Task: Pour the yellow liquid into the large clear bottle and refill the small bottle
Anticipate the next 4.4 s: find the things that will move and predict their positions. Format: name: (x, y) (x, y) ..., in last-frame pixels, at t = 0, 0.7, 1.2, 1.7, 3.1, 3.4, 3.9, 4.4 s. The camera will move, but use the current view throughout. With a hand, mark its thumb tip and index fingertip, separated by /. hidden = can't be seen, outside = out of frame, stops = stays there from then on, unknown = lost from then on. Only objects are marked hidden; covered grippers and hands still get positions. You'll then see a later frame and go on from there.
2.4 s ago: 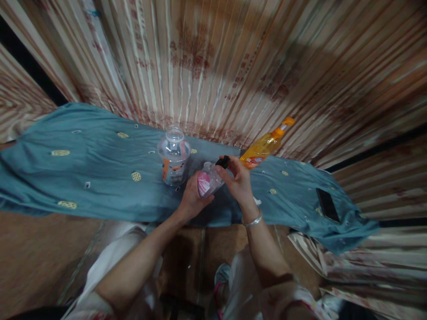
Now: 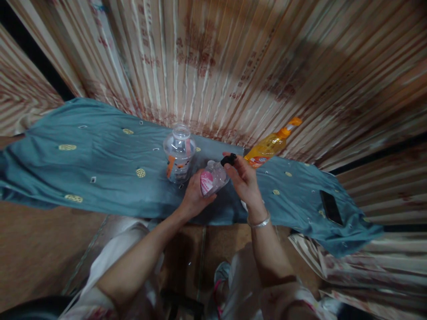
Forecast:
small clear bottle with pink label: (213, 179) (214, 191) (209, 189) (211, 187) (214, 176) (213, 176) (218, 176) (229, 176)
black bottle cap: (228, 160) (222, 164) hidden hidden hidden hidden hidden (205, 177)
white tissue: (246, 205) (246, 205) (246, 205) (246, 205) (241, 193) (241, 194) (240, 194) (238, 199)
left hand: (214, 195)/(206, 170) (209, 208)/(203, 182) (209, 207)/(199, 181) (211, 206)/(201, 179) (217, 195)/(203, 169) (215, 194)/(202, 169) (220, 195)/(208, 169) (233, 193)/(221, 170)
right hand: (225, 164)/(223, 156) (218, 167)/(218, 165) unknown

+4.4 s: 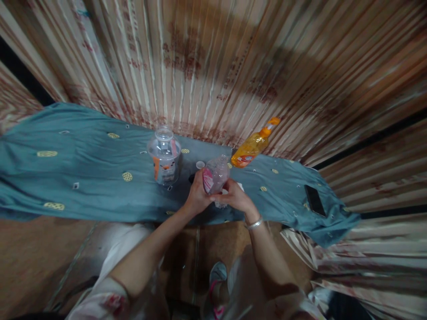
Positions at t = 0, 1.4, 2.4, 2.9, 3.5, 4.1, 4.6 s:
small clear bottle with pink label: (216, 175) (230, 178) (230, 178) (232, 177) stops
large clear bottle with silver and orange label: (165, 157) (165, 157) (164, 153) (170, 153) (170, 147) (170, 142) (170, 147)
left hand: (220, 192)/(208, 170) (197, 191)/(192, 175) (174, 181)/(157, 164) (174, 182)/(159, 165) (178, 183)/(164, 167) (170, 177)/(157, 167) (157, 171)/(162, 163)
right hand: (208, 198)/(211, 182) (221, 185)/(228, 176) (217, 193)/(225, 182) (220, 189)/(227, 181) stops

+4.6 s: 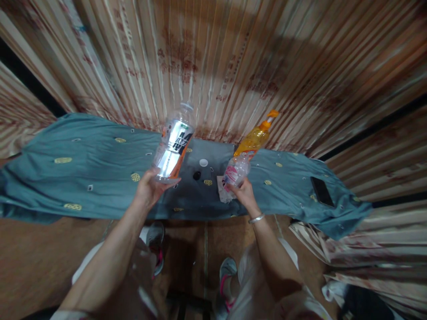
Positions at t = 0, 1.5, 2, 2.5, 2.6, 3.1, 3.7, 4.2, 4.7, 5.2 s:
small clear bottle with pink label: (238, 171) (233, 168) (231, 168) stops
large clear bottle with silver and orange label: (173, 146) (187, 167) (185, 167) (184, 168) (184, 168) (183, 167) (180, 165) (177, 162) (174, 162) (173, 161)
right hand: (227, 184)/(233, 177) (228, 182)/(235, 173) (227, 182)/(235, 172) (226, 181)/(235, 171) (226, 181)/(235, 171) (225, 184)/(237, 168) (222, 186)/(236, 167) (223, 184)/(234, 168) (223, 181)/(236, 167) (225, 182)/(239, 165)

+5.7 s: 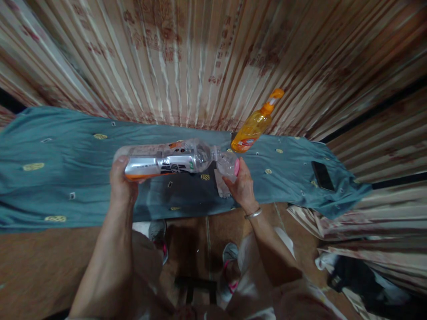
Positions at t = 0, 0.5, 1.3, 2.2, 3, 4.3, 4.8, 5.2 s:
large clear bottle with silver and orange label: (164, 160) (168, 158) (168, 157) (168, 155) (165, 153) (164, 152) (169, 148) (171, 143)
left hand: (123, 155)/(137, 153) (129, 152)/(142, 151) (131, 150)/(142, 149) (130, 148)/(141, 147) (130, 148)/(136, 145) (129, 146)/(137, 142) (133, 138)/(139, 138) (138, 128)/(143, 132)

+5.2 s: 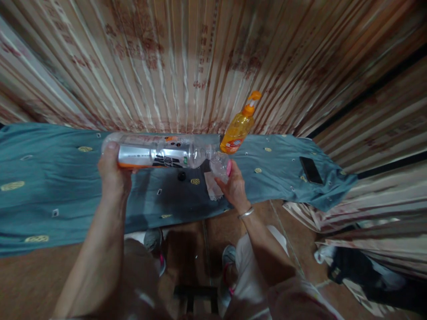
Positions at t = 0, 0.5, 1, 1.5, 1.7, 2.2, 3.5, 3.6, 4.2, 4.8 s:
left hand: (116, 140)/(125, 143) (117, 143)/(130, 144) (127, 155)/(129, 149) stops

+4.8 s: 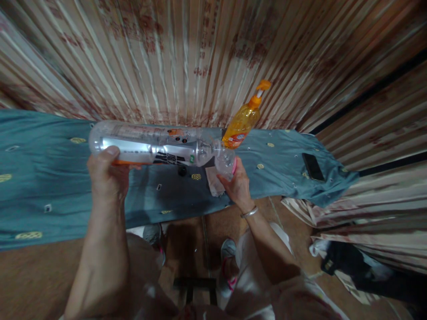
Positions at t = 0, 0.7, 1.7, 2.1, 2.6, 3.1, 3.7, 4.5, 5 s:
left hand: (120, 147)/(120, 139) (119, 147)/(119, 137) (120, 148)/(121, 136) (123, 148)/(120, 134) (121, 147)/(121, 135) (119, 147)/(117, 130) (118, 147)/(114, 132) stops

